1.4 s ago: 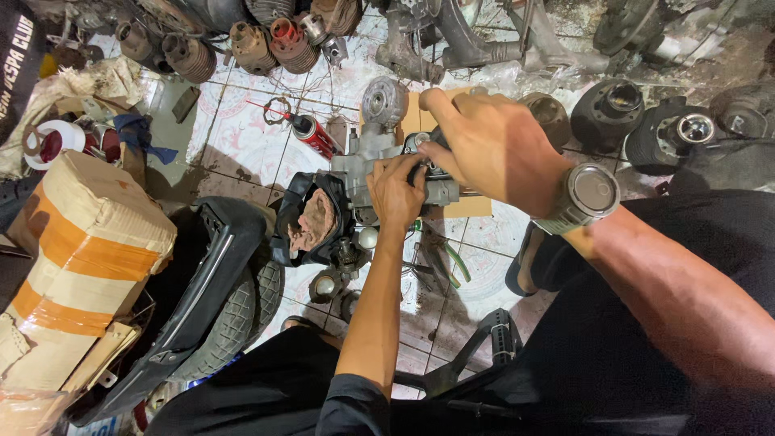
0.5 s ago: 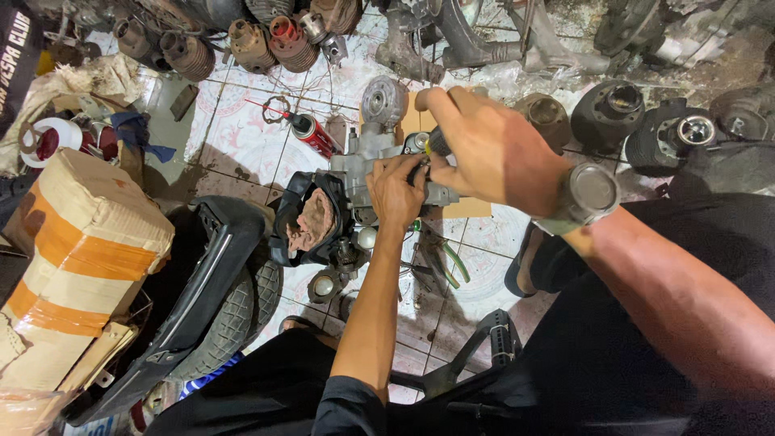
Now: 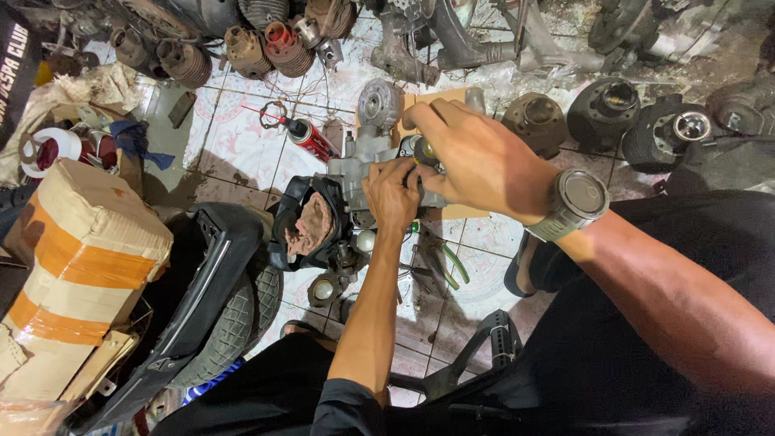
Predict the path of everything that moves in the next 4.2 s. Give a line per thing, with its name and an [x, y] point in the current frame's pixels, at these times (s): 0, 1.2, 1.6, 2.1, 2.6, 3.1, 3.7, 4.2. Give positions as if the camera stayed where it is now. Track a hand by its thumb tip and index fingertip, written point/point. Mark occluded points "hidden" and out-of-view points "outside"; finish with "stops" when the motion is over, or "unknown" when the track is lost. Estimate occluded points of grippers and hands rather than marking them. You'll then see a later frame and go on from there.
right hand: [430, 172]/[417, 128] [424, 155]/[427, 125] [420, 156]/[426, 127] [417, 144]/[421, 108] [410, 163]/[423, 121] [417, 167]/[409, 121] [426, 164]/[418, 120] [414, 155]/[426, 124]

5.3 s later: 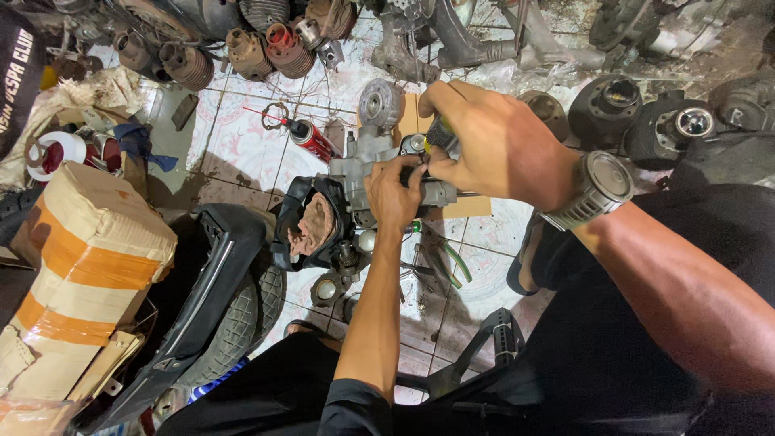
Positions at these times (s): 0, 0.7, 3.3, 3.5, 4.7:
black and yellow screwdriver: [437, 136] [452, 123] [578, 95] [567, 94] [432, 126]
left hand: [423, 167]/[417, 163] [423, 170]/[421, 162] [476, 223]/[470, 235] [477, 231]/[472, 245] [408, 174]/[422, 161]
right hand: [431, 154]/[435, 117] [447, 149]/[445, 104] [567, 109]/[584, 68] [556, 106]/[570, 69] [418, 140]/[440, 109]

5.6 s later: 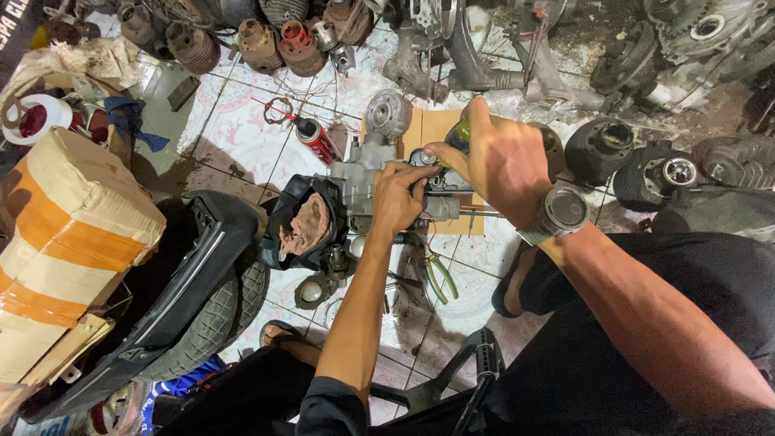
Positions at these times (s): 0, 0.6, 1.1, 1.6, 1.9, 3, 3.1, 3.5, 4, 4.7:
black and yellow screwdriver: [458, 137] [444, 152] [455, 152] [457, 151] [451, 158] [448, 160] [451, 155] [462, 162] [493, 144] [512, 134]
left hand: [423, 182]/[436, 172] [420, 182]/[434, 170] [409, 177]/[427, 164] [408, 178]/[421, 164] [420, 185]/[426, 165] [434, 187]/[435, 176] [433, 186]/[434, 177] [437, 186]/[436, 177] stops
right hand: [433, 150]/[470, 127] [436, 165]/[449, 143] [443, 155]/[446, 119] [445, 158]/[454, 120] [438, 167]/[446, 126] [444, 174]/[451, 143] [439, 160]/[456, 135] [475, 177]/[461, 150] [503, 164]/[492, 125] [519, 153]/[503, 109]

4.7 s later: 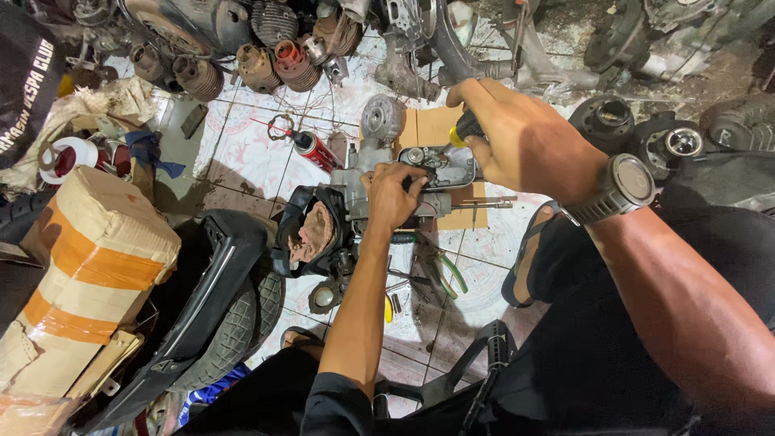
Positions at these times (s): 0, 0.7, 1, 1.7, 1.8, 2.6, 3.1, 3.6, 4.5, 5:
black and yellow screwdriver: [466, 127] [465, 127] [466, 130] [470, 129] [469, 130] [465, 133] [466, 134] [465, 134] [498, 127] [498, 121]
left hand: [424, 180]/[424, 177] [424, 181]/[428, 174] [426, 181]/[419, 179] [428, 182]/[425, 173] [424, 180]/[427, 175] [430, 183]/[423, 175] [426, 180]/[420, 176] [424, 180]/[420, 177] [458, 233]/[456, 237] [455, 229]/[458, 227]
right hand: [477, 145]/[453, 105] [476, 142]/[460, 107] [475, 142]/[462, 108] [477, 141]/[465, 109] [478, 143]/[465, 109] [472, 150]/[464, 114] [473, 151]/[467, 119] [471, 150]/[464, 117] [499, 136]/[496, 112] [499, 140]/[498, 101]

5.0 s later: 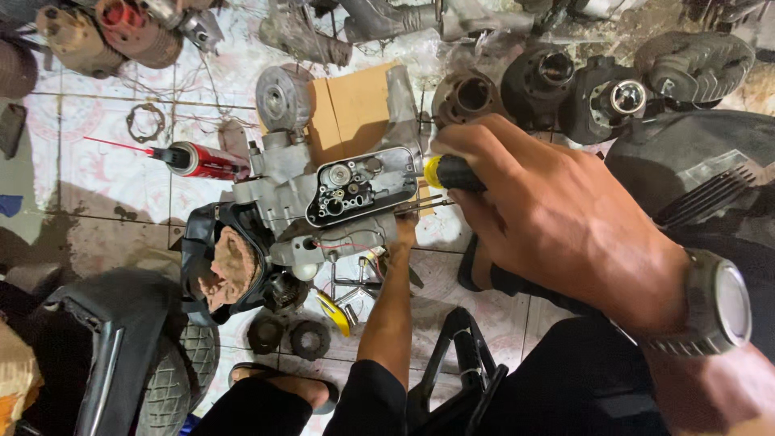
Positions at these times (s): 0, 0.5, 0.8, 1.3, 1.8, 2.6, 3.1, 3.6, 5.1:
black and yellow screwdriver: [453, 172] [453, 167] [425, 174] [370, 195] [364, 179] [343, 167] [340, 166] [343, 165] [330, 169]
left hand: [395, 208]/[398, 205] [411, 222]/[404, 225] [426, 271]/[425, 262] [305, 270]/[322, 257] [296, 196]/[301, 177] [342, 213]/[332, 170] [342, 212]/[332, 169] [342, 214]/[330, 168] [336, 188]/[333, 173]
right hand: [458, 200]/[448, 141] [458, 188]/[452, 137] [425, 192]/[426, 147] [358, 207]/[351, 156] [346, 192]/[350, 146] [329, 177]/[336, 136] [319, 174]/[332, 124] [309, 156]/[324, 152] [292, 160]/[334, 149]

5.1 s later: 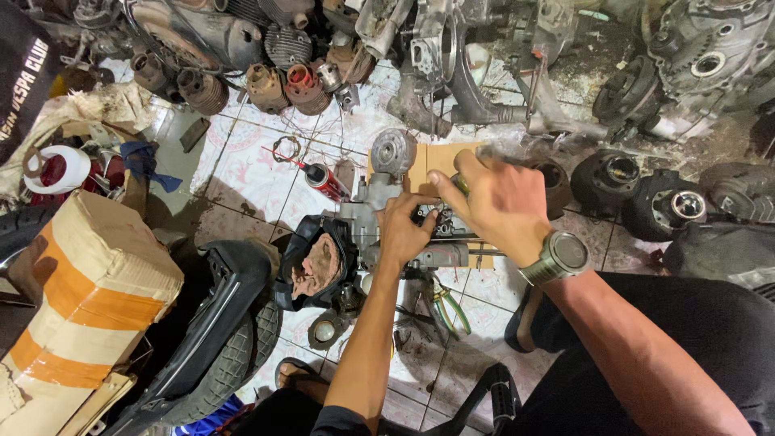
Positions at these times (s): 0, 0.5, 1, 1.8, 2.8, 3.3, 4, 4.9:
right hand: [439, 175]/[461, 176] [445, 196]/[459, 177] [447, 194]/[463, 181] [454, 192]/[464, 170] [455, 204]/[459, 176] [454, 216]/[454, 176] [459, 200]/[464, 176] [452, 210]/[454, 175]

